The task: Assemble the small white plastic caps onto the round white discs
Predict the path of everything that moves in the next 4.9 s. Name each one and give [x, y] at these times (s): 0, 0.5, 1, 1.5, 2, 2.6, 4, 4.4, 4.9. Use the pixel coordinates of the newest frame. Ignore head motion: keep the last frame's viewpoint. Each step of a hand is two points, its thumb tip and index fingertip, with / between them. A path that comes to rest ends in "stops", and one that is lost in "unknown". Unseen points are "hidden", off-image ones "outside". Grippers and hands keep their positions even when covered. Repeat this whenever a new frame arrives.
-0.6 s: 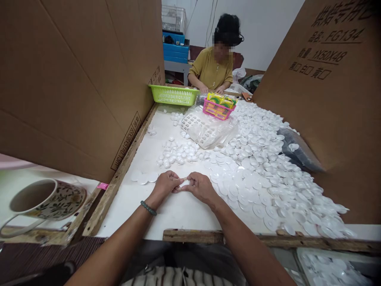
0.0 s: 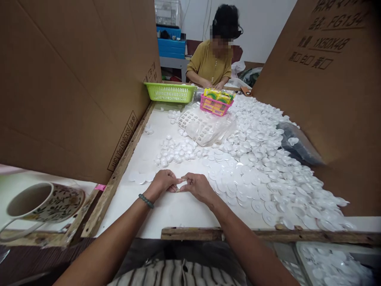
round white disc: [182, 184] [180, 186] [162, 185] [149, 176] stops
round white disc: hidden hidden hidden [186, 169] [182, 181] [180, 183] [183, 188] stops
small white plastic cap: hidden hidden hidden hidden [196, 163] [180, 180] hidden hidden hidden
left hand: [186, 180]/[176, 180] [180, 182]/[173, 182] [168, 182]/[166, 181] [181, 172]/[181, 167] [184, 185]/[180, 176] [180, 187]/[180, 174] [185, 185]/[179, 181] [186, 182]/[178, 181] [189, 183]/[179, 182]
right hand: [179, 187]/[181, 183] [180, 186]/[176, 182] [187, 178]/[188, 180] [190, 173]/[185, 166] [199, 167]/[195, 160] [188, 183]/[180, 178] [185, 190]/[183, 187] [182, 189]/[189, 183] [181, 193]/[186, 187]

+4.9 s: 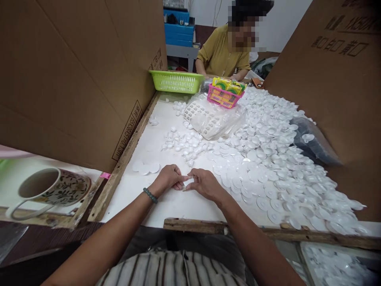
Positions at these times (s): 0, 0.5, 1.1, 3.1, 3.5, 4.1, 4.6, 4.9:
round white disc: [188, 182] [189, 184] [173, 171] hidden hidden hidden hidden hidden
left hand: [193, 178]/[182, 177] [188, 178]/[182, 178] [176, 172]/[173, 165] unknown
right hand: [184, 188]/[189, 181] [187, 179]/[191, 176] [189, 164]/[195, 167] unknown

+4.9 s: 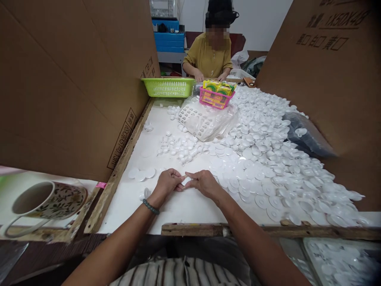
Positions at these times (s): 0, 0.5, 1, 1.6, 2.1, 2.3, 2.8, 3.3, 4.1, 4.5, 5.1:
round white disc: [186, 181] [183, 180] [184, 181] [170, 178] [158, 176] stops
round white disc: hidden hidden hidden hidden [184, 175] [192, 173] [191, 173] [189, 173] stops
small white plastic cap: hidden hidden hidden hidden hidden [201, 160] [202, 165] [190, 170] [189, 172] stops
left hand: [188, 176]/[181, 177] [186, 176]/[180, 174] [184, 175]/[184, 174] [169, 178]/[173, 176] [182, 179]/[182, 172] [193, 179]/[192, 170] [192, 177]/[190, 168] stops
right hand: [186, 184]/[184, 177] [186, 178]/[186, 179] [183, 180]/[185, 179] [198, 172]/[195, 171] [188, 163]/[187, 166] [203, 162]/[202, 166] [204, 167]/[203, 171] [194, 173]/[190, 177] [195, 172]/[190, 176] [194, 174]/[190, 178] [192, 173]/[188, 175]

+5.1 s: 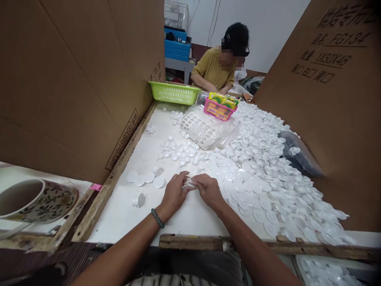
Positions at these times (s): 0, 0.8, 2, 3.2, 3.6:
round white disc: [189, 183] [189, 186] [190, 185] [167, 175] [167, 175]
left hand: [191, 186]/[190, 173] [192, 181]/[185, 180] [194, 190]/[192, 180] [193, 183]/[196, 181] [188, 187]/[187, 175]
right hand: [193, 181]/[189, 183] [190, 188]/[191, 185] [206, 175]/[205, 173] [202, 172]/[196, 163] [196, 177]/[194, 179]

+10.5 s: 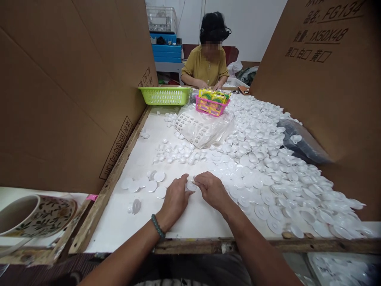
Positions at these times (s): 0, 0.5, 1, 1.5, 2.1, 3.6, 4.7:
round white disc: [191, 185] [188, 186] [193, 187] [192, 186] [192, 187] [181, 181] [168, 176]
left hand: [188, 190]/[189, 175] [188, 190]/[189, 178] [192, 184]/[189, 182] [193, 181]/[186, 183] [193, 183]/[185, 183] [185, 186]/[182, 176] [198, 179]/[198, 175]
right hand: [197, 181]/[194, 187] [196, 186]/[192, 192] [191, 191]/[187, 184] [189, 189]/[197, 184] [192, 191]/[191, 184] [195, 176]/[190, 172] [193, 165]/[192, 169]

